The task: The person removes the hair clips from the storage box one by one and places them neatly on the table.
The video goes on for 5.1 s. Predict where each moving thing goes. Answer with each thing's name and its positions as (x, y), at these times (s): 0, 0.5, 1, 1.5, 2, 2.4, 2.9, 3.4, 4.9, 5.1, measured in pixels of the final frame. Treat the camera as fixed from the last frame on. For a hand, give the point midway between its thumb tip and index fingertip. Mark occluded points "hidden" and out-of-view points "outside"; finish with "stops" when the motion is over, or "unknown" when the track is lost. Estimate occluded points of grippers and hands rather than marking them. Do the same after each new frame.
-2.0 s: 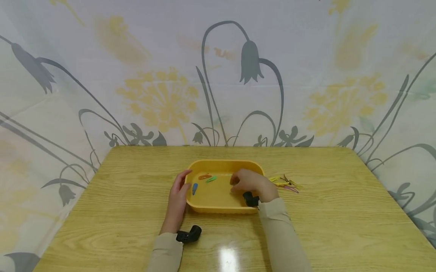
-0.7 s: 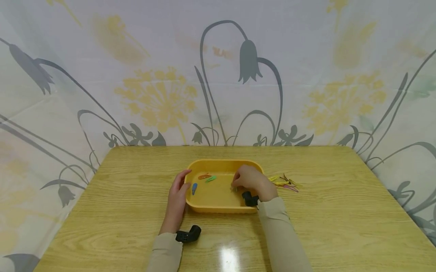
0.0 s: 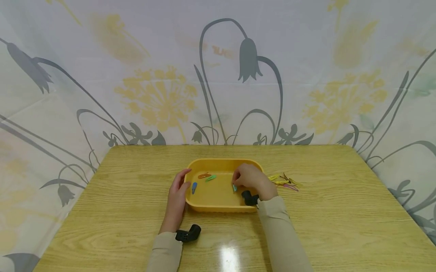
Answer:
light blue hair clip: (235, 188) (234, 182) (234, 178) (237, 173) (235, 170) (241, 169) (251, 171) (259, 168) (274, 167) (275, 168)
right hand: (236, 182) (235, 177) (235, 173) (238, 169) (240, 167) (246, 167) (255, 167) (262, 164) (277, 163) (277, 163)

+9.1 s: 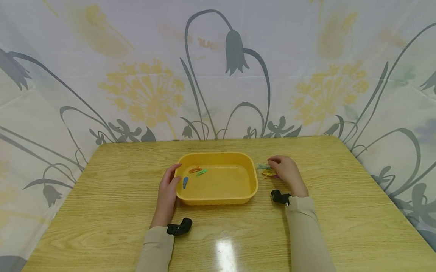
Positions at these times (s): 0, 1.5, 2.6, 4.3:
right hand: (270, 160) (240, 152) (210, 161) unknown

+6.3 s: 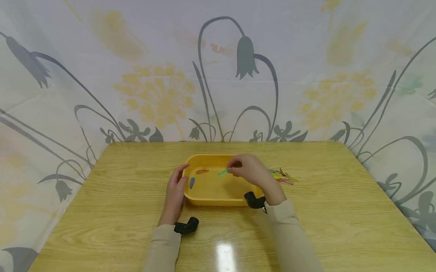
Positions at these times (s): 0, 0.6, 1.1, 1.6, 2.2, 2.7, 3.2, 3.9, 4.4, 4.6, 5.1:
green hair clip: (223, 172) (228, 170) (235, 168) (242, 163) (249, 161) (253, 162) (259, 161) (264, 161) (268, 162) (269, 162) (272, 164)
right hand: (228, 170) (234, 168) (240, 166) (249, 162) (255, 160) (259, 158) (263, 156) (269, 158) (273, 159) (274, 159) (278, 161)

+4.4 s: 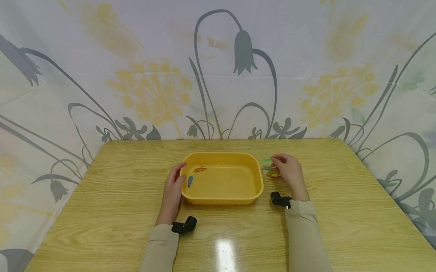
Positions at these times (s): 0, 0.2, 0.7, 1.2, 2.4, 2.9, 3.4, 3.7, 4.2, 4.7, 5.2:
right hand: (272, 157) (273, 157) (277, 159) (278, 160) (278, 164) (278, 162) (275, 158) (270, 156) (260, 154) (242, 162) (217, 175)

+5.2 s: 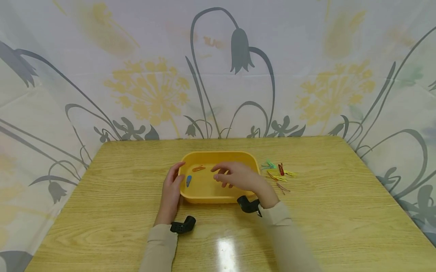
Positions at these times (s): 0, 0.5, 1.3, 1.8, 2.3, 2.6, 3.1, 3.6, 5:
dark blue hair clip: (189, 180) (189, 180) (189, 180) (189, 181) (191, 180) (192, 181) hidden hidden (198, 178)
right hand: (215, 174) (200, 183) (191, 183) (191, 186) (192, 183) (193, 185) (191, 182) (193, 175) (201, 175)

